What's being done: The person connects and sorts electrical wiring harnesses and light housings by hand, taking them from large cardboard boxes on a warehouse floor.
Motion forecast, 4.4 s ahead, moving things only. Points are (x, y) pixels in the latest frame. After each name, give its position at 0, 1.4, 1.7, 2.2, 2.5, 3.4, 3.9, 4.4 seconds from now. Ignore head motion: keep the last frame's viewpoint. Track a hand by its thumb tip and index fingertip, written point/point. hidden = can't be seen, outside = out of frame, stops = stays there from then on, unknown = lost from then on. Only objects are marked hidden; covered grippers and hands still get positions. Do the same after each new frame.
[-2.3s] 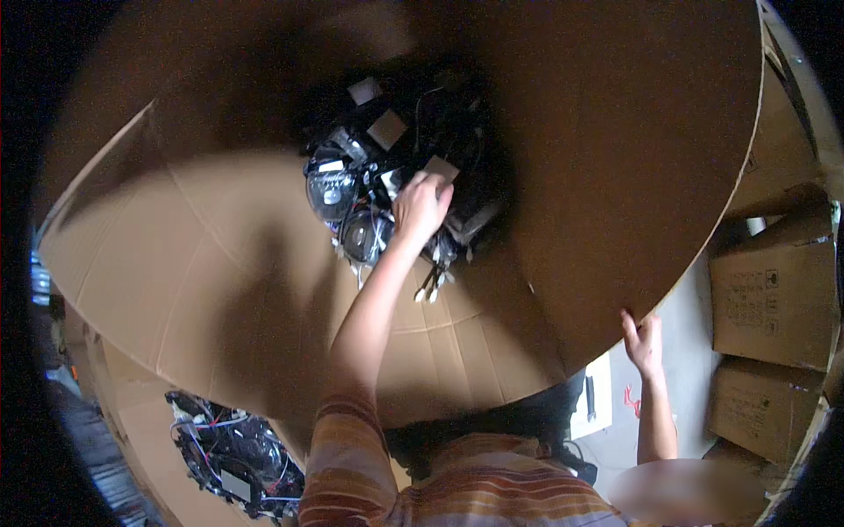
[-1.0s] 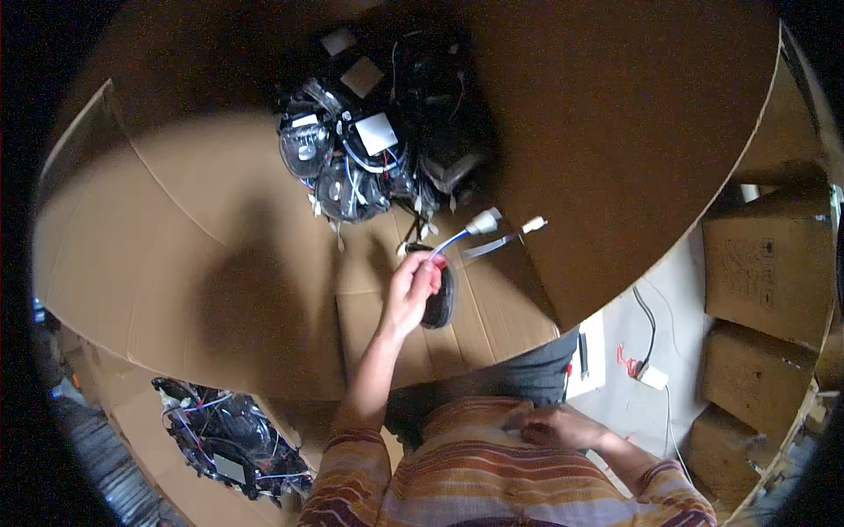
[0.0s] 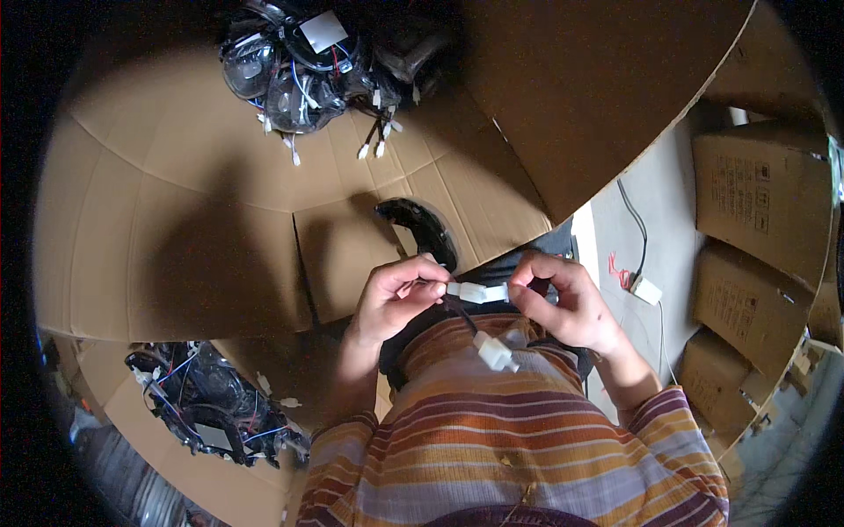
black headlight housing with wires: (421, 233) (408, 234) (416, 242) (270, 430) (266, 445) hidden hidden hidden
black headlight housing with wires: (323, 38) (323, 38) (323, 38) (323, 38) (323, 38) (310, 47) (371, 160) (381, 237)
white test plug with cable: (494, 292) (524, 299) (518, 298) (504, 303) (483, 316) (508, 255) (501, 269) (486, 312)
left hand: (444, 292)/(450, 288) (398, 288)/(401, 302) (411, 307)/(415, 315) (251, 512)/(238, 504) (246, 438)/(231, 428) (324, 67)/(322, 67) (336, 153)/(339, 152) (394, 226)/(398, 206)
right hand: (514, 299)/(512, 294) (549, 296)/(546, 288) (542, 298)/(544, 290) (523, 300)/(518, 296) (503, 312)/(499, 306) (528, 256)/(522, 249) (520, 267)/(516, 263) (507, 309)/(504, 304)

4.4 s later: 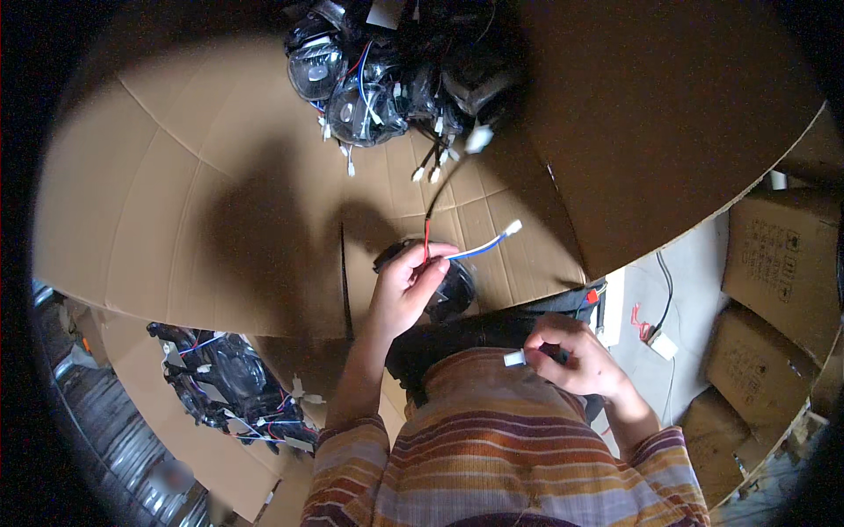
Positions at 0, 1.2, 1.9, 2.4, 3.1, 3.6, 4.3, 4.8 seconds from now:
black headlight housing with wires: (435, 279) (459, 299) (470, 306) (470, 305) (467, 296) (470, 296) (248, 436) hidden
white test plug with cable: (514, 357) (512, 361) (514, 370) (506, 367) (548, 388) (546, 375) (516, 364) (539, 331)
left hand: (445, 265)/(451, 247) (467, 377)/(470, 384) (472, 382)/(467, 389) (479, 379)/(473, 390) (458, 356)/(465, 346) (465, 374)/(472, 367) (248, 497)/(238, 487) (353, 92)/(371, 102)
right hand: (534, 358)/(532, 353) (531, 358)/(527, 353) (533, 366)/(529, 362) (526, 369)/(524, 361) (568, 392)/(567, 389) (562, 382)/(564, 382) (536, 367)/(535, 365) (558, 333)/(555, 337)

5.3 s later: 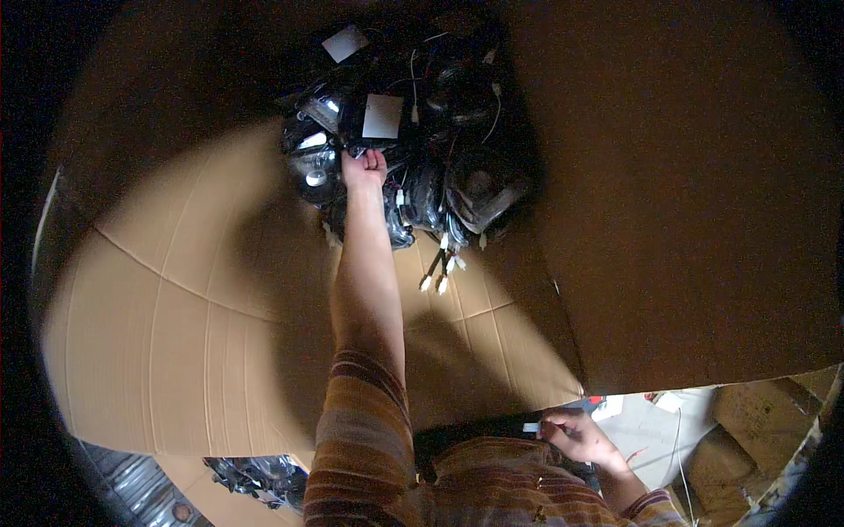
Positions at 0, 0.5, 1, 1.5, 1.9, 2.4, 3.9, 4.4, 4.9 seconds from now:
black headlight housing with wires: (372, 165) (363, 210) (452, 374) (464, 422) (461, 414) (457, 416) (284, 519) hidden hidden
white test plug with cable: (531, 427) (524, 432) (511, 471) (507, 492) (505, 479) (525, 460) (515, 479) (542, 461) (550, 439)
left hand: (341, 150)/(362, 146) (291, 197)/(327, 192) (430, 408)/(448, 387) (472, 461)/(491, 457) (463, 455)/(479, 452) (466, 460)/(480, 443) outside (480, 266)/(479, 247) (505, 212)/(502, 187)
right hand: (546, 434)/(541, 430) (539, 440)/(534, 431) (527, 476)/(526, 473) (521, 495)/(519, 497) (520, 484)/(518, 483) (536, 467)/(537, 468) (529, 483)/(529, 480) (558, 461)/(554, 464) (560, 443)/(557, 446)

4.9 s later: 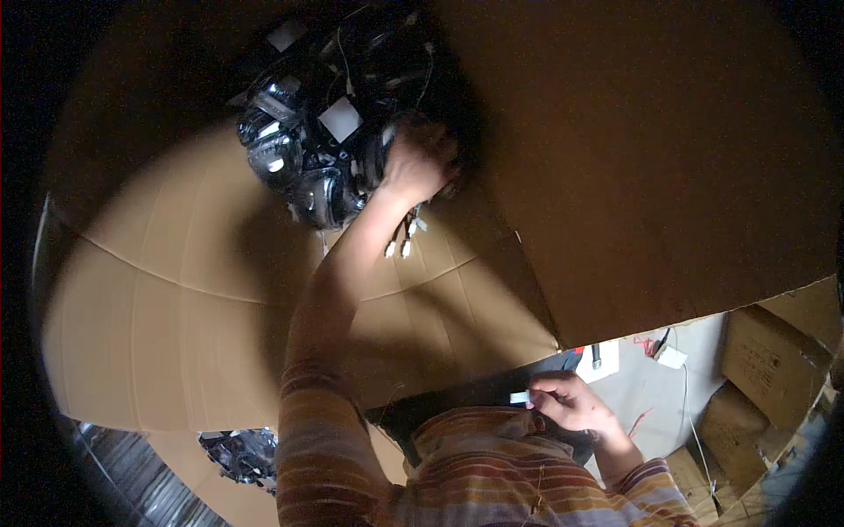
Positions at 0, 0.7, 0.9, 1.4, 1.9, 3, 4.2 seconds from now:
black headlight housing with wires: (419, 152) (374, 155) (381, 154) (370, 175) (423, 353) (434, 396) (441, 397)
white test plug with cable: (520, 397) (514, 392) (517, 387) (512, 400) (495, 445) (475, 468) (478, 450)
left hand: (447, 165)/(440, 141) (355, 140)/(351, 136) (387, 132)/(376, 123) (355, 189)/(363, 191) (413, 335)/(430, 317) (445, 469)/(444, 464) (453, 459)/(466, 460)
right hand: (532, 401)/(529, 405) (528, 396)/(523, 397) (529, 391)/(522, 393) (528, 403)/(522, 405) (510, 446)/(507, 442) (492, 472)/(497, 468) (498, 456)/(499, 453)

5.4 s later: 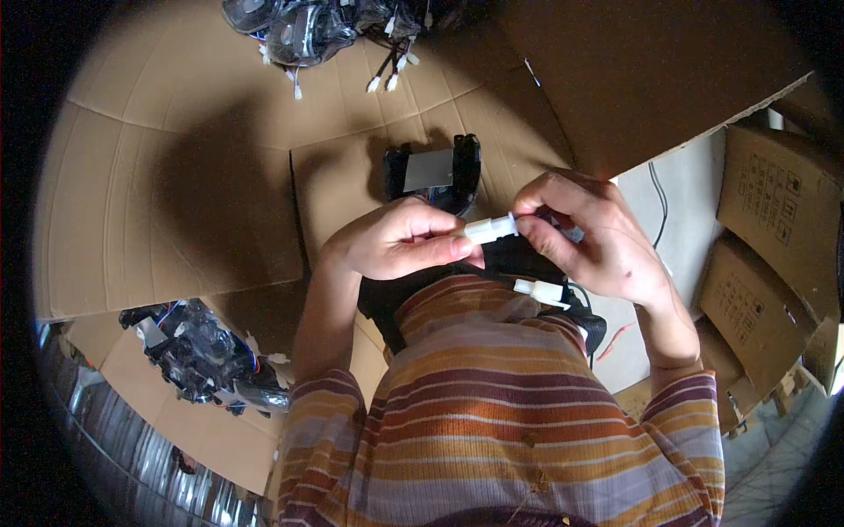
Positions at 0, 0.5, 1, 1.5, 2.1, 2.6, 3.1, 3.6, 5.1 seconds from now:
black headlight housing with wires: (431, 175) (444, 173) (446, 176) (452, 165) (423, 174) (438, 176) (224, 363) hidden hidden
white test plug with cable: (502, 227) (512, 232) (517, 234) (598, 198) (561, 247) (543, 247) (566, 255) (522, 266) (548, 273)
left hand: (469, 252)/(478, 261) (478, 256)/(486, 266) (486, 260)/(492, 268) (454, 240)/(469, 240) (429, 247)/(440, 246) (439, 255)/(449, 256) (196, 502)/(193, 486) (285, 141)/(276, 128) (432, 128)/(543, 50)
right hand: (529, 228)/(531, 218) (540, 233)/(546, 221) (547, 237)/(549, 227) (609, 223)/(610, 214) (586, 251)/(587, 239) (565, 251)/(573, 241) (597, 251)/(599, 245) (546, 268)/(547, 260) (570, 271)/(569, 259)

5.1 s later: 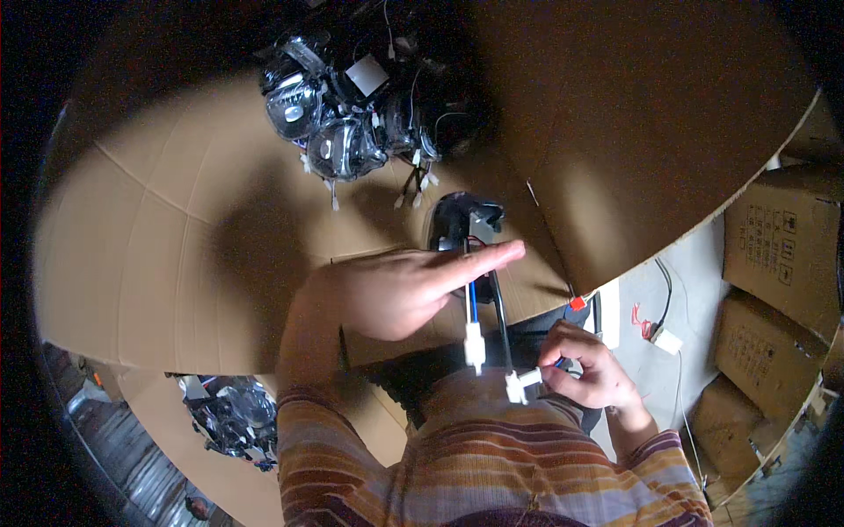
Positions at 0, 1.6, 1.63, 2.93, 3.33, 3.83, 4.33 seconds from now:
black headlight housing with wires: (464, 231) (445, 286) (443, 288) (446, 309) (446, 314) (435, 318) (421, 326)
white test plug with cable: (530, 378) (501, 340) (510, 342) (535, 380) (537, 369) (545, 366) (569, 366)
left hand: (447, 292)/(516, 241) (477, 303)/(484, 274) (473, 307)/(480, 276) (451, 361)/(460, 365) (456, 371)/(467, 371) (473, 375)/(479, 371) (495, 384)/(498, 378)
right hand: (547, 375)/(545, 368) (525, 347)/(530, 342) (533, 350)/(538, 344) (556, 378)/(559, 373) (556, 370)/(560, 367) (560, 369)/(563, 366) (579, 366)/(583, 364)

